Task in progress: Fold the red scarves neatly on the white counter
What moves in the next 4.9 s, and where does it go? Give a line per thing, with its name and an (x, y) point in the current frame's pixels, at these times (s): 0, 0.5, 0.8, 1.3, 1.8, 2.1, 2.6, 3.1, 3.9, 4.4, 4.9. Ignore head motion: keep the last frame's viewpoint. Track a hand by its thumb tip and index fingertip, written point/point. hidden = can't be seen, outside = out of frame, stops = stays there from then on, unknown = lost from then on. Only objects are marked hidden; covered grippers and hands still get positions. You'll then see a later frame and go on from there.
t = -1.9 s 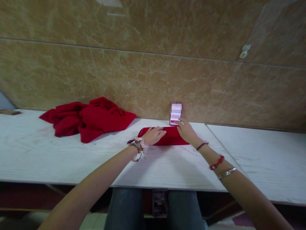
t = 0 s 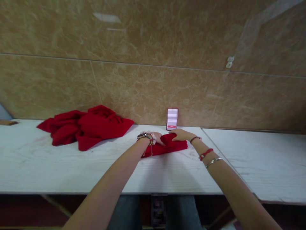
folded red fringed scarf: (166, 144) (167, 145) (167, 145) (164, 141) (163, 142) (161, 134) (159, 144) (154, 145) (146, 146) (146, 146) (149, 144)

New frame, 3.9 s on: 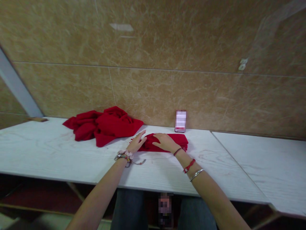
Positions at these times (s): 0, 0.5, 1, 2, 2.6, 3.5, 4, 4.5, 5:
folded red fringed scarf: (155, 146) (155, 145) (158, 143) (168, 142) (163, 140) stops
left hand: (146, 137)/(147, 131) (143, 136)/(142, 129) (149, 140)/(145, 129) (155, 146)/(158, 139) (149, 142)/(151, 137) (146, 140)/(149, 134) (148, 140)/(149, 135) (149, 140)/(150, 135) (152, 143)/(154, 137)
right hand: (153, 144)/(152, 136) (155, 139)/(150, 137) (158, 135)/(153, 134) (215, 132)/(211, 131) (200, 135)/(201, 129) (195, 143)/(192, 136) unknown

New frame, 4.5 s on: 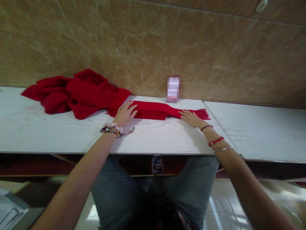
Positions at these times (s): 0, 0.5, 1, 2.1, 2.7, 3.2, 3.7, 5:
folded red fringed scarf: (152, 110) (152, 110) (152, 110) (151, 110) (146, 110) (148, 110) (149, 106) (179, 50)
left hand: (136, 111)/(138, 106) (140, 114)/(142, 107) (139, 112)/(140, 107) (133, 108)/(132, 105) (125, 104)/(127, 105) unknown
right hand: (181, 117)/(178, 113) (182, 116)/(179, 110) (187, 113)/(186, 106) (195, 112)/(194, 106) (157, 118)/(156, 106) (162, 121)/(160, 105) (160, 119)/(164, 103) (176, 100)/(180, 94)

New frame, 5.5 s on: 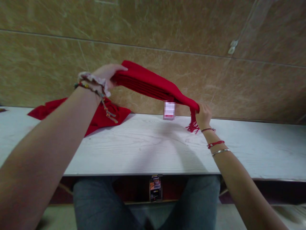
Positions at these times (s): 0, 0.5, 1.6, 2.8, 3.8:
folded red fringed scarf: (153, 84) (141, 129) (141, 134) (137, 132) (135, 132)
left hand: (125, 68)/(124, 71) (114, 126)/(112, 122) (136, 129)/(138, 125) (158, 126)/(159, 126) (157, 127)/(159, 122)
right hand: (197, 109)/(195, 105) (187, 138)/(181, 133) (192, 128)/(188, 126) (192, 131)/(188, 132) (192, 130)/(188, 130)

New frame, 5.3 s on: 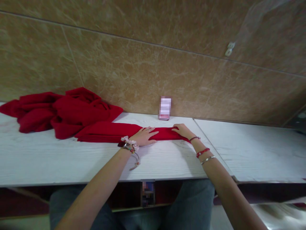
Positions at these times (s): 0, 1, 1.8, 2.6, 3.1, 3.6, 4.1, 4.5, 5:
right hand: (172, 129)/(172, 129) (189, 137)/(185, 138) (191, 129)/(187, 130) (180, 130)/(177, 131) (182, 131)/(179, 132) (186, 133)/(184, 133) (193, 134)/(190, 135) (181, 135)/(179, 131) (178, 131)/(174, 128)

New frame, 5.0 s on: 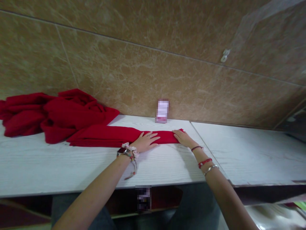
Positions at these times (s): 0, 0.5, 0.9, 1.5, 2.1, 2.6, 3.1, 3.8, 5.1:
right hand: (175, 135)/(172, 132) (178, 133)/(176, 129) (181, 134)/(179, 134) (178, 135)/(174, 133) (176, 135)/(172, 132) (176, 133)/(173, 131) (177, 132)/(174, 127) (185, 135)/(182, 131) (162, 142)/(161, 133)

